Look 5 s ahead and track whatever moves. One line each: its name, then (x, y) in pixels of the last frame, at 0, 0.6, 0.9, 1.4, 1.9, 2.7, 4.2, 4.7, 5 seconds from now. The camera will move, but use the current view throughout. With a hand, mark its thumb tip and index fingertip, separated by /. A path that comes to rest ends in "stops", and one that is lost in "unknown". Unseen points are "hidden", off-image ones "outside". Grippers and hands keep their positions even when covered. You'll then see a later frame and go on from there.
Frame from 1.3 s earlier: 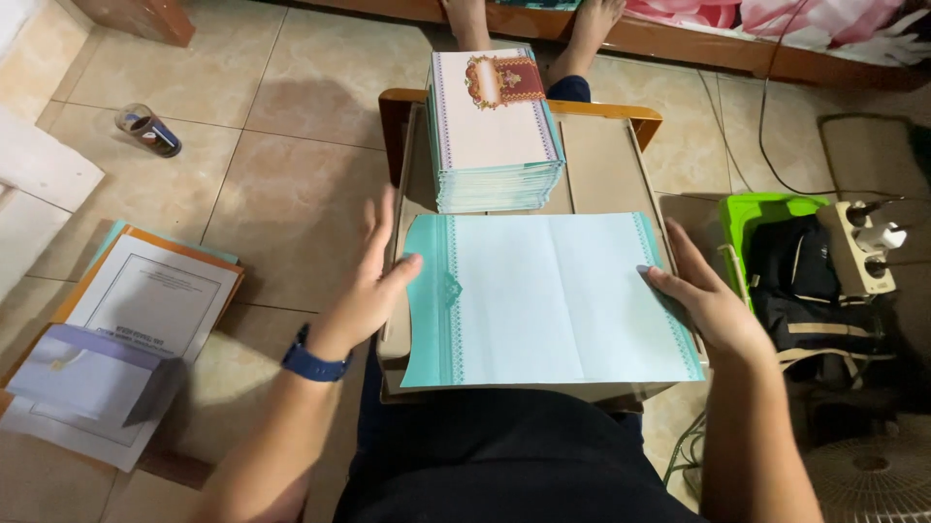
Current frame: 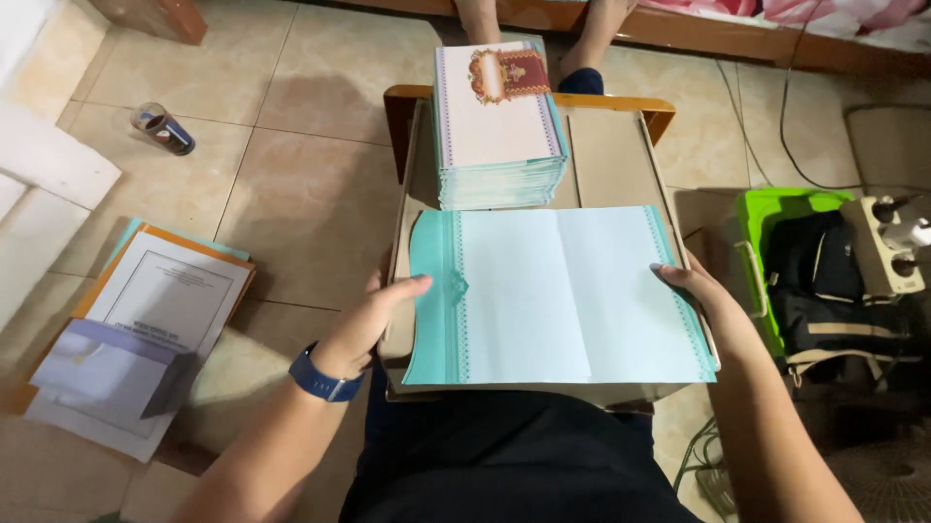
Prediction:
small wooden lap table with cardboard top: (567, 200) (569, 175) (573, 100) outside outside (558, 39) (530, 57) (521, 88) (520, 77)
stack of folded invitation cards with maroon ornament: (499, 119) (498, 81) (496, 4) outside outside outside (480, 9) (479, 34) (476, 32)
pile of unfolded turquoise and white invitation sheets: (556, 296) (565, 281) (564, 206) (534, 50) (520, 75) (534, 98) (512, 123) (506, 149) (510, 142)
left hand: (419, 283)/(427, 268) (415, 262)/(416, 204) (407, 184)/(414, 142) (448, 5)/outside (451, 31)/(430, 19) (470, 81)/(446, 85) (437, 109)/(418, 114) (432, 140)/(411, 130) (439, 137)/(417, 133)
right hand: (671, 275)/(655, 251) (690, 258)/(671, 230) (700, 182)/(695, 166) (627, 40)/(639, 7) (595, 65)/(609, 43) (612, 91)/(614, 96) (591, 110)/(594, 122) (576, 137)/(583, 149) (586, 120)/(590, 120)

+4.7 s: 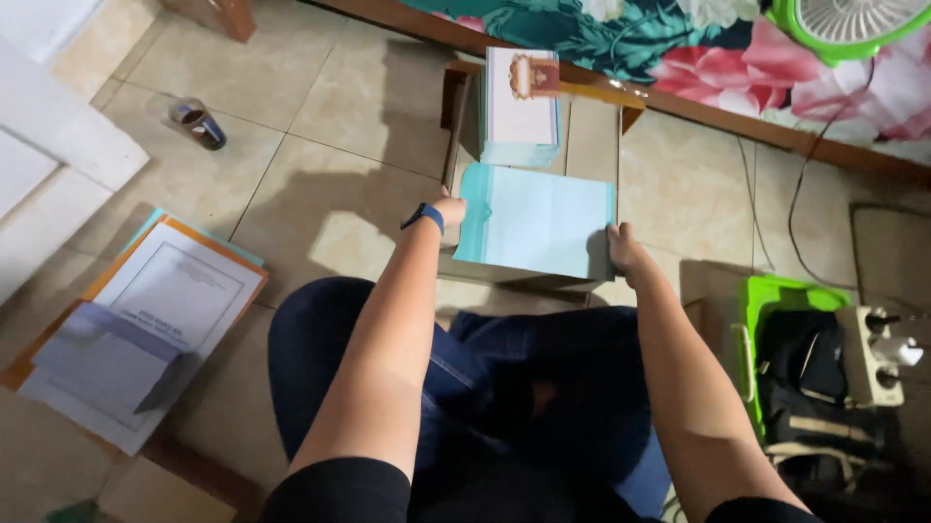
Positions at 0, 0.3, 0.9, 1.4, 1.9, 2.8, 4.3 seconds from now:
small wooden lap table with cardboard top: (560, 167) (562, 161) (541, 181) (537, 132) stops
stack of folded invitation cards with maroon ornament: (521, 102) (519, 103) (495, 123) (498, 109) (498, 109) (490, 105) (540, 81)
pile of unfolded turquoise and white invitation sheets: (535, 221) (541, 218) (521, 248) stops
left hand: (459, 201)/(439, 186) (468, 202)/(444, 191) (439, 228)/(412, 213) (463, 199)/(440, 168) (467, 187)/(448, 146) (465, 177)/(451, 152) (460, 180)/(453, 155)
right hand: (611, 222)/(615, 231) (626, 212)/(629, 208) (601, 242)/(606, 243) (547, 241)/(555, 214) (563, 123)/(551, 143) (496, 105)/(506, 122) (566, 108)/(554, 100)

